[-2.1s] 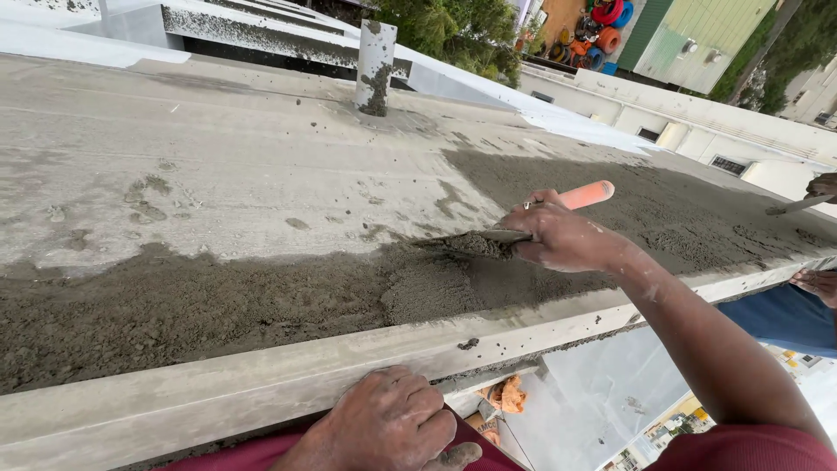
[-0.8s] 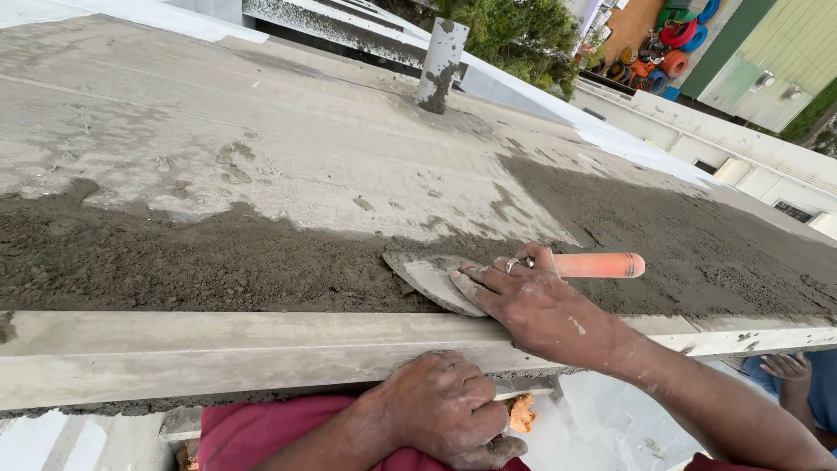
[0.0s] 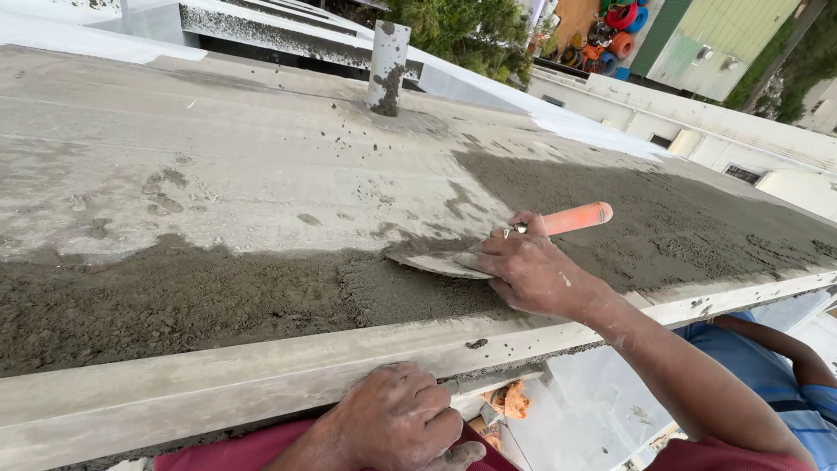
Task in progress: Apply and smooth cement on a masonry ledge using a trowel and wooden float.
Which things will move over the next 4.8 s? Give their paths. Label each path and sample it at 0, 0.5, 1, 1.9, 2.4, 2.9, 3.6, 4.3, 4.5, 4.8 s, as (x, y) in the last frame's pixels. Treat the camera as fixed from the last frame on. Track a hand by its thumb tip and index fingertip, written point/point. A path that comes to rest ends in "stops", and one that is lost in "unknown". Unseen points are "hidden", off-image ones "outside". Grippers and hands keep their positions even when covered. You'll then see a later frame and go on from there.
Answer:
orange-handled trowel: (458, 263) (523, 256) (510, 318) outside outside (346, 465) (364, 378) (384, 409) (398, 427) outside
left hand: (479, 457)/(427, 428) (477, 458)/(430, 433) (470, 465)/(427, 440) (461, 374)/(426, 372) (413, 263)/(388, 255) (343, 325)/(337, 319) (376, 373)/(378, 356) (338, 353)/(346, 327) (331, 270)/(324, 260) outside
right hand: (497, 281)/(474, 262) (552, 274)/(529, 257) (553, 341)/(519, 308) outside outside outside/(340, 468) (358, 381)/(360, 383) (375, 420)/(376, 417) (392, 439)/(400, 426) outside

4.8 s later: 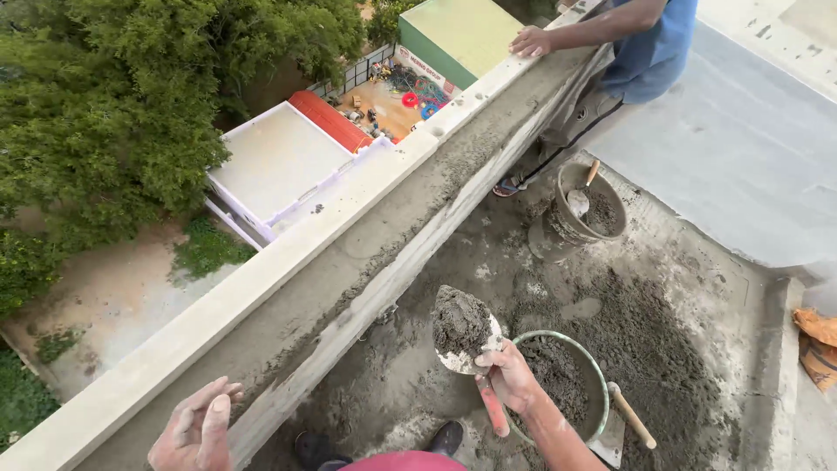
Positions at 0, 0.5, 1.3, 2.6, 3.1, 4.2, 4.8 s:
orange-handled trowel: (471, 343) (334, 288) (194, 312) (248, 331) (264, 312) (222, 332) (231, 350)
left hand: (224, 400)/(222, 386) (78, 439)/(81, 425) (101, 379)/(102, 414) (257, 325)/(236, 356) (263, 329)/(239, 363) (261, 333)/(242, 362) (253, 333)/(235, 363)
right hand: (481, 364)/(477, 353) (352, 295)/(344, 287) (209, 302)/(209, 304) (268, 302)/(243, 330) (278, 283)/(257, 310) (243, 311)/(227, 321) (255, 303)/(241, 320)

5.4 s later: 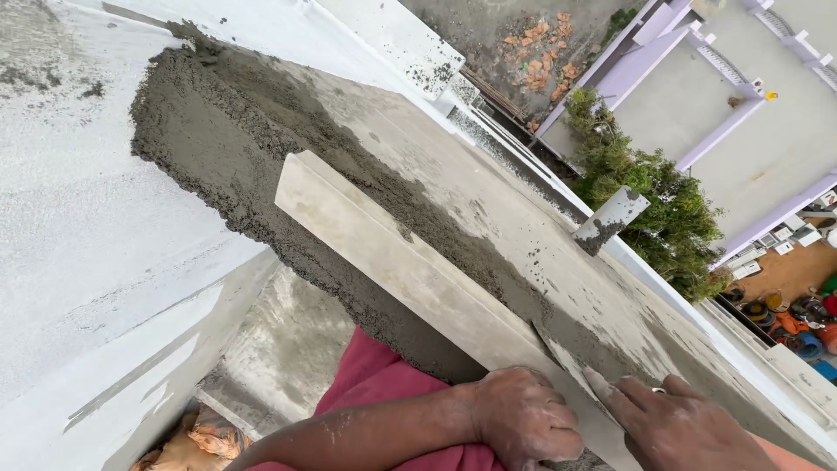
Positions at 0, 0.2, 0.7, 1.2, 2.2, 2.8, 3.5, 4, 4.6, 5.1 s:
orange-handled trowel: (569, 366) (654, 404) outside outside (460, 447) (474, 446) (424, 450) (371, 454) (387, 429) (413, 466)
left hand: (560, 464)/(549, 441) outside/(552, 445) outside/(523, 459) (502, 328)/(563, 259) (470, 273)/(521, 234) (460, 296)/(511, 254) (504, 363)/(550, 345) outside (407, 425)/(418, 422) outside
right hand: (644, 434)/(619, 388) (684, 454)/(686, 401) outside outside (446, 448)/(449, 454) (459, 450)/(461, 454) (410, 450)/(405, 452) (366, 453)/(365, 450) (386, 424)/(386, 423) (401, 465)/(404, 466)

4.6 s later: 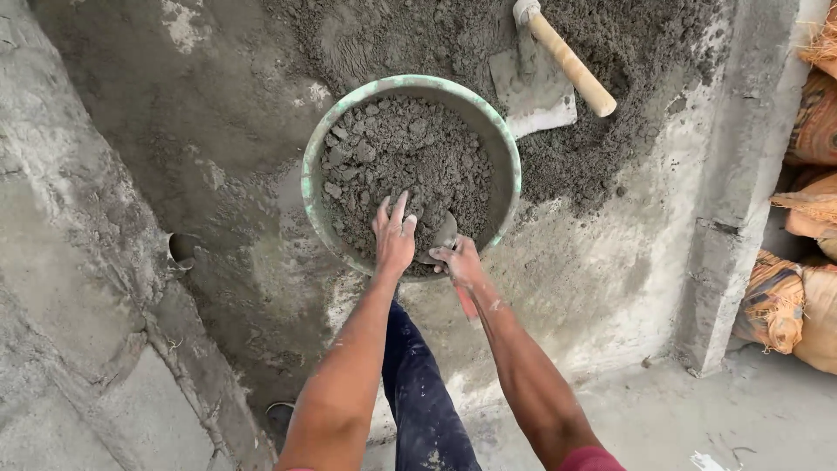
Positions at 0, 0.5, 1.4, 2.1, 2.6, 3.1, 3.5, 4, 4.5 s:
orange-handled trowel: (442, 239) (416, 261) hidden outside outside outside hidden outside hidden
left hand: (409, 224)/(400, 200) (388, 371)/(358, 298) unknown
right hand: (432, 254)/(434, 249) (424, 296)/(425, 284) unknown

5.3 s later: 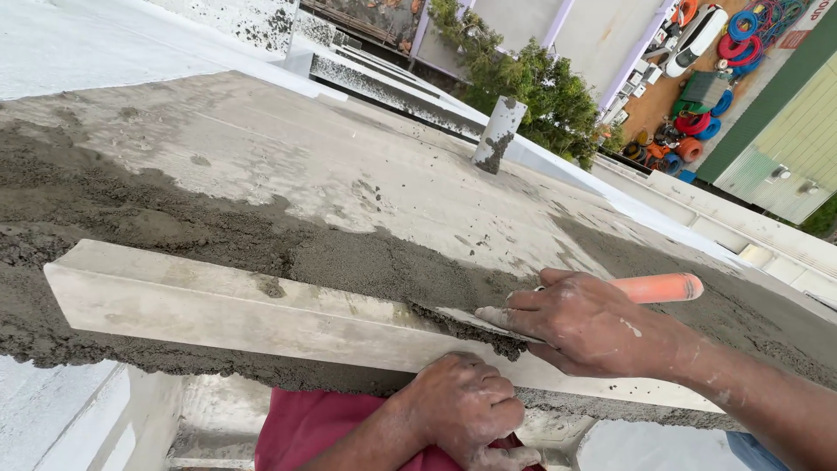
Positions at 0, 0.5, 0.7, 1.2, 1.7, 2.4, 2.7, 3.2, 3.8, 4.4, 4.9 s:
orange-handled trowel: (477, 323) (318, 215) (286, 252) (350, 294) (384, 279) (426, 261) (473, 305) (481, 284) (395, 221) (409, 238) (283, 267)
left hand: (531, 461)/(485, 423) (516, 436)/(502, 423) (516, 426)/(512, 415) (518, 432)/(515, 422) (508, 434)/(495, 415) (528, 447)/(481, 410) (528, 440)/(477, 409) (516, 434)/(466, 403) (497, 420)/(479, 412) (505, 425)/(487, 415) (511, 412)/(504, 407)
right hand: (538, 352)/(491, 309) (369, 252)/(338, 213) (351, 275)/(322, 255) (423, 315)/(381, 276) (441, 308)/(440, 294) (469, 286)/(465, 271) (539, 322)/(535, 304) (527, 311)/(517, 295) (432, 236)/(423, 221) (451, 263)/(438, 231) (351, 305)/(340, 288)

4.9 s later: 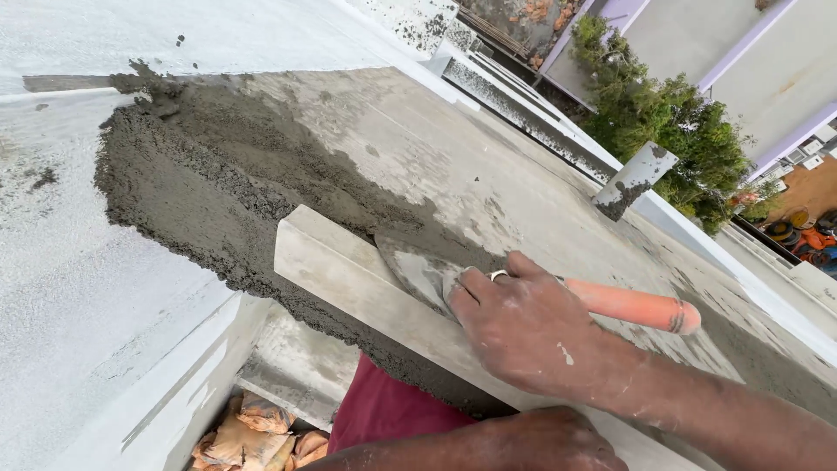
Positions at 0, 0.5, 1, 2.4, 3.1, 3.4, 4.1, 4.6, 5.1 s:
orange-handled trowel: (429, 277) (493, 260) (572, 271) (546, 259) (469, 240) (512, 294) (578, 380) outside outside
left hand: outside outside outside/(576, 465) outside/(585, 462) outside/(591, 469) outside outside outside (500, 434)/(481, 432)
right hand: (484, 332)/(479, 312) (531, 292)/(531, 276) (611, 311)/(597, 285) (583, 272)/(572, 266) (512, 272)/(514, 264) (558, 343)/(560, 335) (638, 436)/(638, 410) outside outside/(368, 469)

